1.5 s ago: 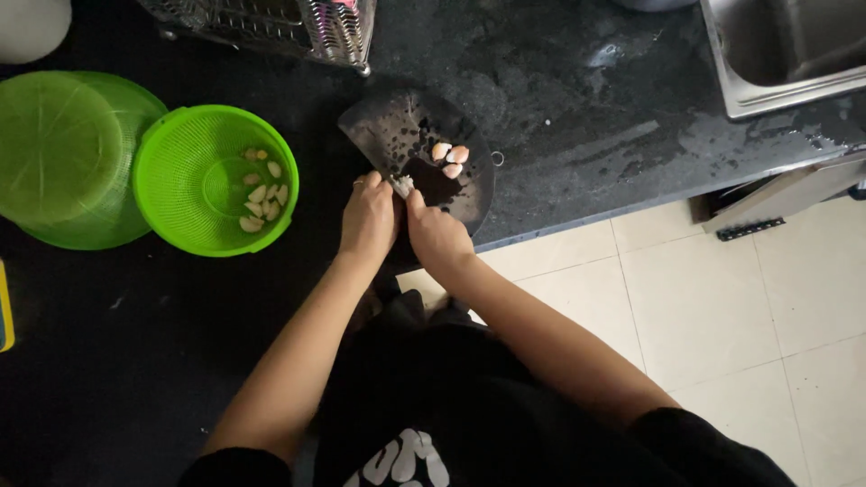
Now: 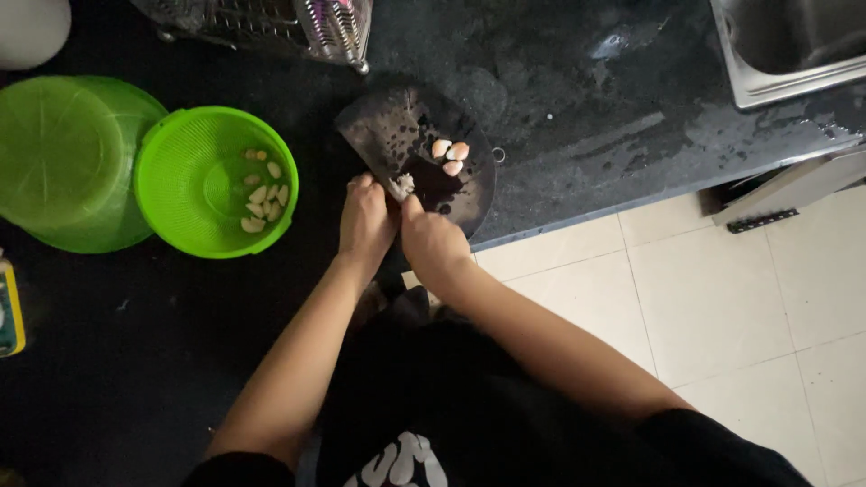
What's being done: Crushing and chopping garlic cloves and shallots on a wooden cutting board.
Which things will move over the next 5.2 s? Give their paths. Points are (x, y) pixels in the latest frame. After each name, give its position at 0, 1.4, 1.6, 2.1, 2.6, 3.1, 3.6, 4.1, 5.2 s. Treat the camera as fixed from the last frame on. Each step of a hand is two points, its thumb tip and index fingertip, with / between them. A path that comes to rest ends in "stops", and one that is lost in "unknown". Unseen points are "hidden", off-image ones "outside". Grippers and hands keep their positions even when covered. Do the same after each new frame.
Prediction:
cleaver knife: (369, 158) (370, 159) (371, 159) (363, 152) (357, 149) (359, 146) (354, 148) hidden (377, 148)
pale peeled shallot piece: (452, 168) (452, 168) (452, 168) (452, 168) (452, 168) (458, 162) (455, 164) (435, 132) (386, 186)
left hand: (391, 209)/(388, 205) (389, 205)/(387, 201) (383, 194)/(383, 191) (437, 143)/(444, 130) (440, 150)/(434, 139) (460, 165)/(456, 162) (451, 161)/(442, 160) (430, 147)/(424, 131) (387, 192)/(384, 181)
right hand: (422, 223)/(418, 204) (422, 221)/(416, 191) (425, 219)/(421, 192) (417, 219)/(414, 190) (416, 216)/(413, 184) (412, 218)/(412, 221) (405, 221)/(404, 229) (411, 214)/(410, 185) (419, 208)/(424, 193)

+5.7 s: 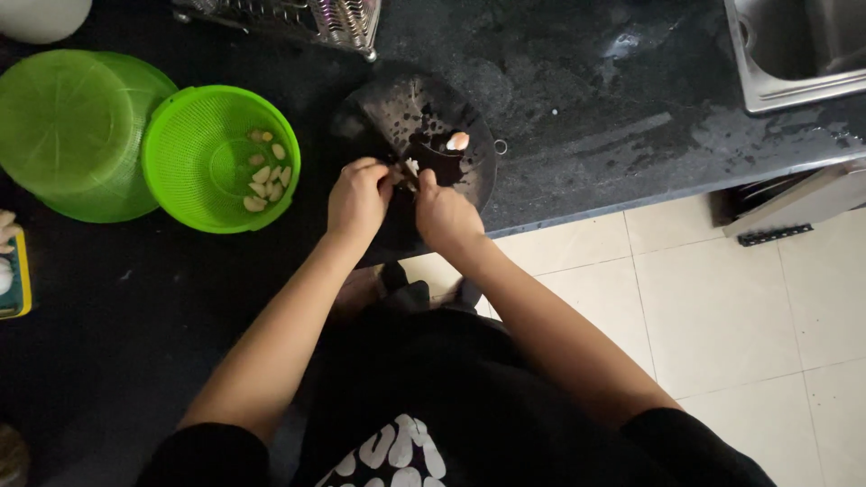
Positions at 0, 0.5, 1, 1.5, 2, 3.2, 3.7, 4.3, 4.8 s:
right hand: (430, 199)/(431, 181) (428, 205)/(427, 188) (430, 207)/(431, 190) (430, 202)/(428, 190) (433, 206)/(428, 186) (432, 206)/(428, 181) (433, 212)/(432, 190) (430, 208)/(428, 187) (432, 218)/(432, 194)

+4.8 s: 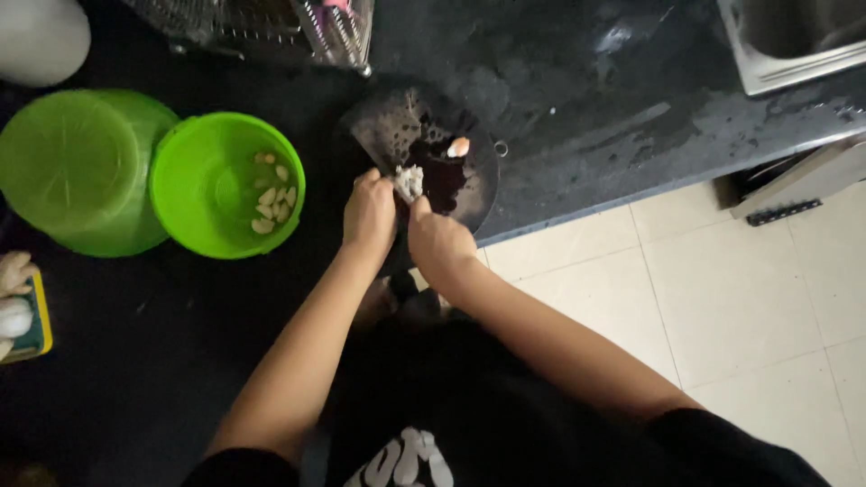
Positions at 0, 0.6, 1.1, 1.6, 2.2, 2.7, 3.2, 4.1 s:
right hand: (431, 227)/(429, 203) (427, 214)/(423, 185) (425, 222)/(424, 196) (429, 220)/(426, 196) (424, 217)/(422, 199) (427, 226)/(426, 200) (423, 212)/(421, 180) (422, 218)/(419, 187)

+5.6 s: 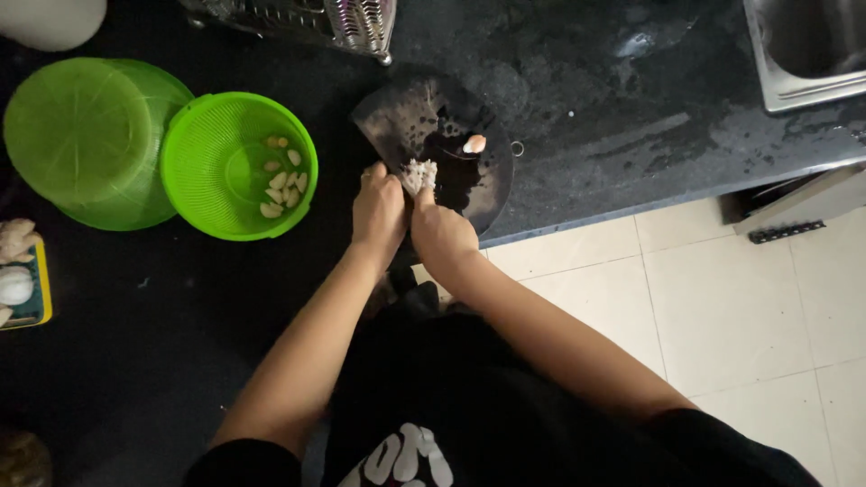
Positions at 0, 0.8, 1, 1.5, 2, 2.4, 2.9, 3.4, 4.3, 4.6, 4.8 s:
left hand: (394, 188)/(396, 194) (392, 188)/(395, 192) (391, 188)/(393, 192) (392, 194)/(389, 196) (397, 189)/(394, 195) (393, 188)/(393, 193) (393, 187)/(395, 194) (392, 186)/(392, 190) (482, 141)/(490, 130) (478, 143)/(473, 145) (459, 156)/(465, 149)
right hand: (433, 217)/(435, 186) (442, 225)/(446, 201) (444, 230)/(439, 203) (437, 232)/(431, 206) (437, 224)/(428, 195) (437, 220)/(427, 190) (439, 221)/(429, 191) (436, 214)/(427, 179) (440, 218)/(442, 192) stops

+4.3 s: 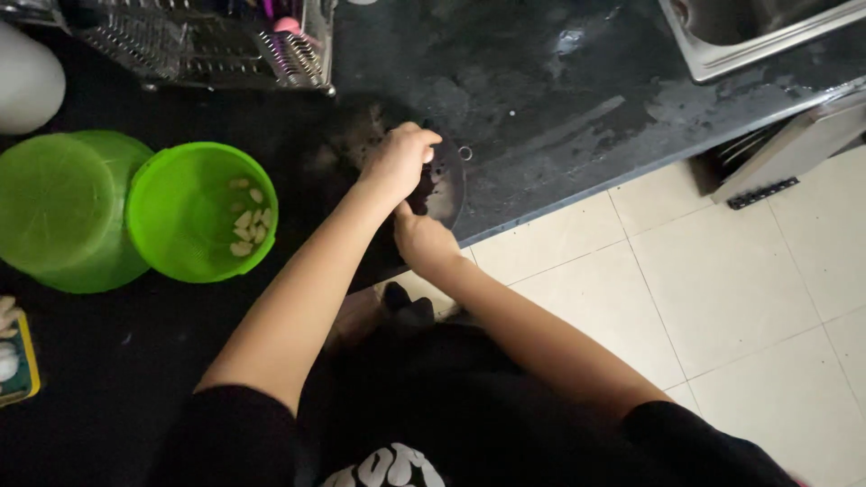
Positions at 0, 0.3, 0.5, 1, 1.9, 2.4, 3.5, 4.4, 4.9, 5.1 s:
orange-pink shallot piece: (426, 161) (428, 163) (423, 163) (414, 146) (381, 193) hidden hidden hidden hidden hidden
left hand: (430, 151)/(436, 139) (429, 154)/(426, 156) (415, 169)/(419, 161) (419, 154)/(417, 149) (373, 193)/(376, 194) (376, 204)/(380, 209) stops
right hand: (405, 230)/(404, 204) (401, 229)/(402, 210) (401, 229)/(401, 209) (400, 225)/(404, 209) (411, 219)/(411, 198) (424, 232)/(415, 207) (425, 228)/(413, 202) (423, 236)/(413, 208) stops

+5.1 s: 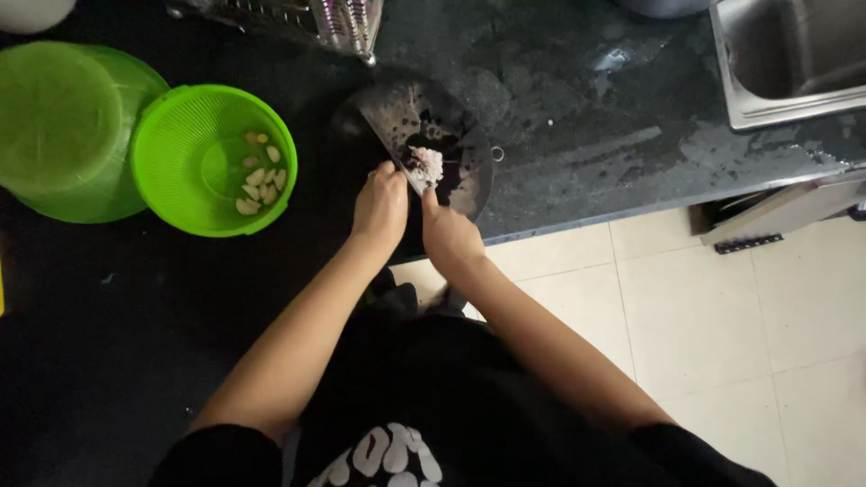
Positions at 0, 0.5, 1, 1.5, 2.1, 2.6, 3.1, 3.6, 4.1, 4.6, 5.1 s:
left hand: (396, 186)/(401, 188) (394, 186)/(399, 191) (392, 187)/(398, 192) (395, 185)/(401, 191) (392, 189)/(397, 190) (389, 190)/(395, 195) (390, 193)/(394, 201) (388, 198)/(393, 201) (394, 196)/(394, 194) (390, 196)/(396, 198) (388, 198)/(394, 204)
right hand: (439, 224)/(433, 193) (437, 217)/(431, 188) (435, 220)/(429, 191) (439, 217)/(434, 190) (436, 214)/(430, 189) (438, 218)/(430, 195) (439, 226)/(432, 200) (442, 231)/(436, 210) (438, 221)/(429, 194) (435, 217)/(428, 192) (433, 226)/(427, 205)

